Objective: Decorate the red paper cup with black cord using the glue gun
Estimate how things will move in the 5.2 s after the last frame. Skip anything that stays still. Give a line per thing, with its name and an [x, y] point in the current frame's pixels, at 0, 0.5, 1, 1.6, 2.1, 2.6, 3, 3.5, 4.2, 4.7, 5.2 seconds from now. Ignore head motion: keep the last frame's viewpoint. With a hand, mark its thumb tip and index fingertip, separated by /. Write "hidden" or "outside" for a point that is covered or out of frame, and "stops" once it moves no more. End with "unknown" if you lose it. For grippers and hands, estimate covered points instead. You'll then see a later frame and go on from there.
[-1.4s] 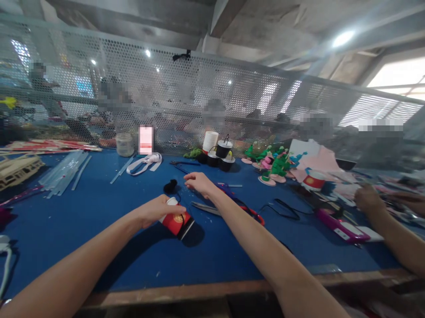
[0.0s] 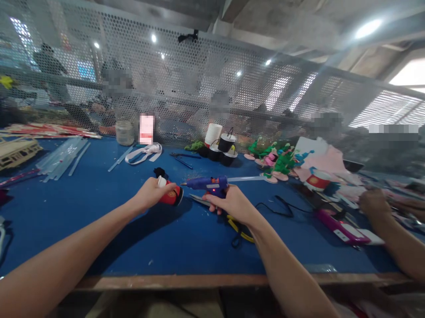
blue glue gun: [210, 185] [207, 192] [208, 194] [207, 197] [206, 197] [208, 193] stops
right hand: [205, 197]/[204, 199] [204, 201]/[213, 212] [206, 202]/[213, 213] [206, 206]/[216, 215] [206, 206]/[214, 217] [207, 202]/[213, 212] [206, 200]/[214, 212] [206, 200]/[217, 212] [208, 201]/[219, 214] [208, 203]/[219, 214] [208, 205]/[217, 214]

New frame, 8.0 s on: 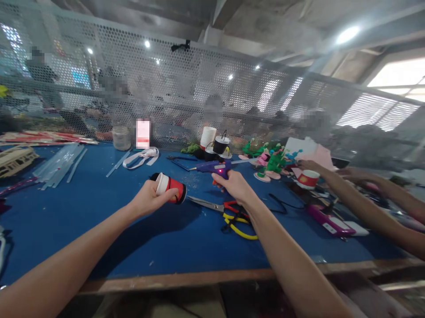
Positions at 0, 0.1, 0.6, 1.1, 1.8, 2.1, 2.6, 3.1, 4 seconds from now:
red paper cup: [172, 189] [171, 189] [172, 191] [173, 190] [178, 197] [179, 196] [179, 196] [179, 197] [178, 199]
blue glue gun: [215, 168] [213, 172] [213, 177] [214, 186] stops
black cord: [155, 177] [155, 177] [155, 177] [155, 178] [162, 180] stops
left hand: [176, 192]/[164, 199] [176, 192]/[164, 200] [179, 194]/[165, 202] [182, 195]/[170, 202] [186, 196]/[171, 204] [185, 197]/[170, 206] [185, 199]/[169, 207] [185, 199]/[171, 207] [186, 196]/[179, 202]
right hand: [212, 174]/[215, 182] [210, 176]/[214, 185] [194, 178]/[197, 182] [185, 187]/[186, 189] [191, 184]/[190, 182] [190, 185]/[187, 183] [190, 187]/[187, 184] [190, 188]/[188, 185] [188, 191]/[188, 188]

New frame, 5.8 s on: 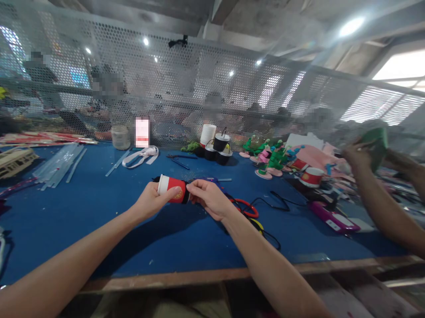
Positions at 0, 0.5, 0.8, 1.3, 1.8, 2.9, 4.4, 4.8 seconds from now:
red paper cup: [173, 190] [170, 192] [173, 196] [173, 195] [170, 196] [167, 198] stops
blue glue gun: [214, 181] [214, 181] [214, 181] [207, 182] [210, 165] [204, 192] stops
left hand: [182, 190]/[176, 198] [178, 184]/[175, 191] [184, 192]/[177, 198] [181, 192]/[167, 201] [179, 190]/[164, 199] stops
right hand: [186, 185]/[189, 190] [184, 189]/[187, 195] [187, 189]/[177, 180] [211, 181]/[210, 180] [211, 178]/[213, 174] [200, 200]/[208, 210] [203, 206]/[212, 216] [202, 204]/[211, 214]

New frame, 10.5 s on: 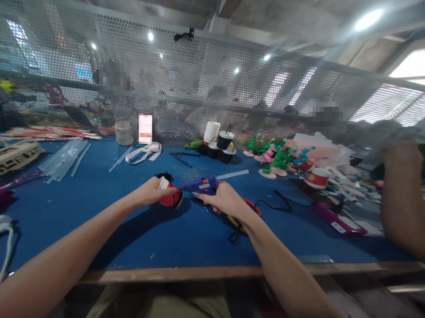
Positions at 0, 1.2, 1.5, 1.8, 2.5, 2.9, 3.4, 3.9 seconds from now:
red paper cup: [170, 195] [176, 191] [178, 192] [177, 194] [178, 194] [178, 193] [178, 193] [169, 184]
blue glue gun: [204, 185] [217, 179] [217, 179] hidden hidden hidden hidden hidden
black cord: [165, 176] [159, 176] [162, 178] [182, 178] [188, 181] [188, 183] [187, 183] hidden
left hand: [180, 191]/[166, 196] [182, 196]/[166, 202] [184, 197]/[168, 203] [185, 191]/[169, 199] [186, 193]/[172, 201] [184, 192]/[172, 201] [183, 192]/[173, 201] [176, 174]/[171, 184]
right hand: [199, 196]/[207, 204] [178, 181]/[180, 183] [184, 179]/[186, 183] [190, 176]/[190, 172] [191, 175]/[189, 173] [188, 179]/[186, 177] [187, 180]/[185, 179] [191, 176]/[190, 181]

